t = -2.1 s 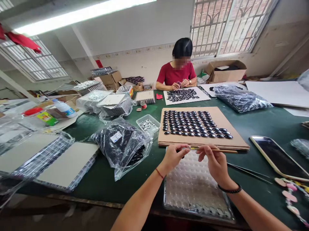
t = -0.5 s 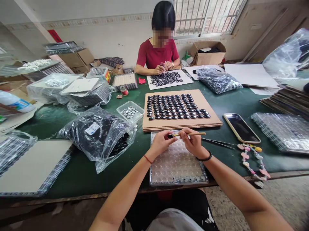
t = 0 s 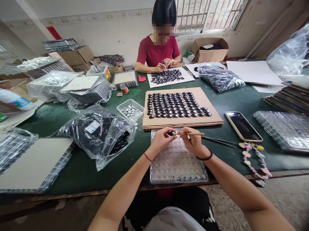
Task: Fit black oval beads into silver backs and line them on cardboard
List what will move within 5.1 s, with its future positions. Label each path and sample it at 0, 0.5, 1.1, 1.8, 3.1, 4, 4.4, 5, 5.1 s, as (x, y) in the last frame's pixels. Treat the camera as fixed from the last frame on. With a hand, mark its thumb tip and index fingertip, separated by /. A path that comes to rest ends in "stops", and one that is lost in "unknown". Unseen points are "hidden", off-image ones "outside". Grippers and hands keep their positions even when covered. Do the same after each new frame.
wooden pick-up stick: (190, 133) (188, 135) (183, 130) (178, 136) (208, 104) (195, 166) (187, 163) (179, 132) (181, 133)
black oval bead: (170, 133) (171, 134) (167, 132) (168, 129) (202, 106) hidden hidden hidden hidden
small silver piece: hidden hidden hidden hidden hidden hidden (174, 170) (172, 146) (171, 143)
left hand: (178, 136)/(176, 133) (177, 136)/(176, 133) (171, 131)/(173, 130) (172, 130)/(170, 127) (177, 135)/(178, 134) (175, 136)/(178, 134) (176, 136)/(178, 136) (171, 134)/(170, 138) (170, 133)/(169, 138)
right hand: (181, 133)/(179, 136) (179, 134)/(178, 137) (179, 129)/(175, 134) (174, 133)/(168, 131) (205, 105)/(203, 104) (183, 172)/(185, 178) (175, 165)/(177, 169) (173, 134)/(173, 138) (173, 133)/(174, 137)

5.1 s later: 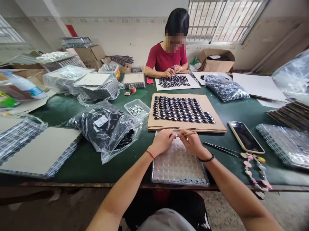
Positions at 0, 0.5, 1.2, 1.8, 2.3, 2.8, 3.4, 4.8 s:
wooden pick-up stick: (186, 134) (195, 132) (193, 132) (195, 135) (196, 134) (195, 135) (200, 134) (198, 134)
small silver piece: (176, 143) (176, 128) (178, 133) (177, 136) (179, 134) stops
left hand: (174, 134)/(173, 139) (173, 126)/(173, 126) (153, 116)/(158, 117) (133, 135)/(134, 132) (129, 131)/(129, 131) (138, 132)/(138, 132) (168, 128)/(169, 130) (168, 132)/(169, 127)
right hand: (178, 134)/(178, 138) (187, 129)/(185, 133) (192, 129)/(189, 133) (187, 134)/(185, 139) (187, 133)/(186, 137) (186, 134)/(185, 139) (191, 132)/(189, 137) (189, 132)/(187, 136)

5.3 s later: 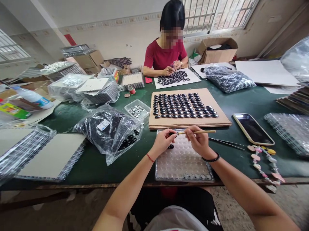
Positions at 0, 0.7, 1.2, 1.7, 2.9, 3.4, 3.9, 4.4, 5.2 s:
wooden pick-up stick: (197, 132) (190, 134) (190, 135) (189, 127) (193, 125) (188, 132) (188, 130) (208, 117) (218, 97)
black oval bead: (172, 134) (173, 135) (173, 136) (173, 137) (176, 131) (175, 133) (175, 133) (191, 118) (211, 101)
left hand: (176, 135)/(176, 134) (180, 138)/(179, 134) (179, 139)/(179, 134) (179, 138)/(179, 136) (174, 134)/(174, 135) (175, 135)/(173, 136) (173, 134)/(172, 134) (175, 139)/(171, 138) (174, 144)/(169, 144)
right hand: (188, 132)/(186, 136) (182, 134)/(182, 137) (181, 134)/(181, 137) (183, 127)/(184, 134) (180, 131)/(180, 130) (179, 134)/(179, 134) (179, 133)/(179, 133) (194, 119)/(191, 116) (213, 102)/(211, 101)

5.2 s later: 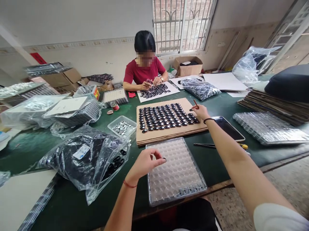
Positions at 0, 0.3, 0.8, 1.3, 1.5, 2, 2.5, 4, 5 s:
wooden pick-up stick: (196, 105) (191, 107) (198, 110) (190, 185) (187, 174) (172, 150) (174, 146) (174, 145) (181, 138)
black oval bead: (164, 159) (143, 141) (149, 146) (154, 155) hidden hidden hidden hidden hidden
small silver piece: hidden hidden hidden (182, 195) (177, 184) (160, 155) (163, 148) (165, 152) (161, 143)
left hand: (164, 160)/(160, 160) (143, 140)/(144, 142) (148, 145)/(148, 144) (155, 143)/(157, 143) (158, 144)/(160, 145) (160, 146)/(159, 152) (163, 148)/(162, 154) (164, 150)/(164, 156) (158, 144)/(160, 144)
right hand: (193, 110)/(192, 109) (191, 112)/(190, 111) (194, 113)/(190, 114) (184, 190)/(186, 196) (179, 181)/(180, 187) (165, 153)/(164, 156) (167, 149)/(167, 150) (169, 147)/(167, 149) (179, 138)/(177, 141)

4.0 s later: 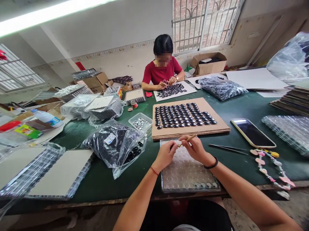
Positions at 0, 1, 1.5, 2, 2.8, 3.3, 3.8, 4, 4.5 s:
wooden pick-up stick: (187, 140) (195, 134) (192, 135) (193, 135) (189, 140) (187, 139) (185, 138) (185, 135) (185, 131)
black oval bead: hidden hidden (168, 145) (156, 139) (173, 143) stops
small silver piece: (178, 146) (175, 137) (175, 140) (177, 139) (176, 141) (176, 141) hidden hidden hidden
left hand: (177, 144)/(177, 150) (172, 138)/(174, 138) (176, 141)/(177, 139) (155, 129)/(157, 133) (179, 145)/(177, 140) (179, 145)/(178, 141) (178, 145)/(177, 142) (180, 146)/(180, 143) (178, 144)/(179, 143)
right hand: (183, 141)/(180, 143) (193, 134)/(191, 137) (191, 134)/(189, 138) (196, 133)/(193, 136) (184, 141)/(183, 144) (183, 140)/(182, 143) (181, 138)/(182, 143) (184, 131)/(185, 136) (182, 134)/(184, 139)

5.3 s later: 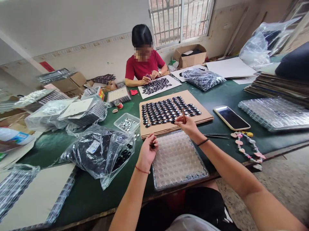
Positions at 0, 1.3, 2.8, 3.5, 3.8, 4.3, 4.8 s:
wooden pick-up stick: (184, 117) (205, 114) (168, 133) (172, 132) (172, 132) (171, 132) (174, 129)
black oval bead: (153, 146) (157, 136) hidden hidden hidden hidden hidden
left hand: (156, 137)/(154, 135) (156, 138)/(157, 135) (155, 130)/(158, 133) (159, 136)/(160, 140) (157, 133)/(157, 138) (158, 133)/(157, 138) (157, 133)/(159, 134)
right hand: (175, 122)/(177, 121) (201, 111)/(191, 117) (165, 136)/(166, 138) (165, 134)/(166, 137) (166, 133)/(166, 136) (165, 133)/(166, 136) (167, 131)/(167, 133)

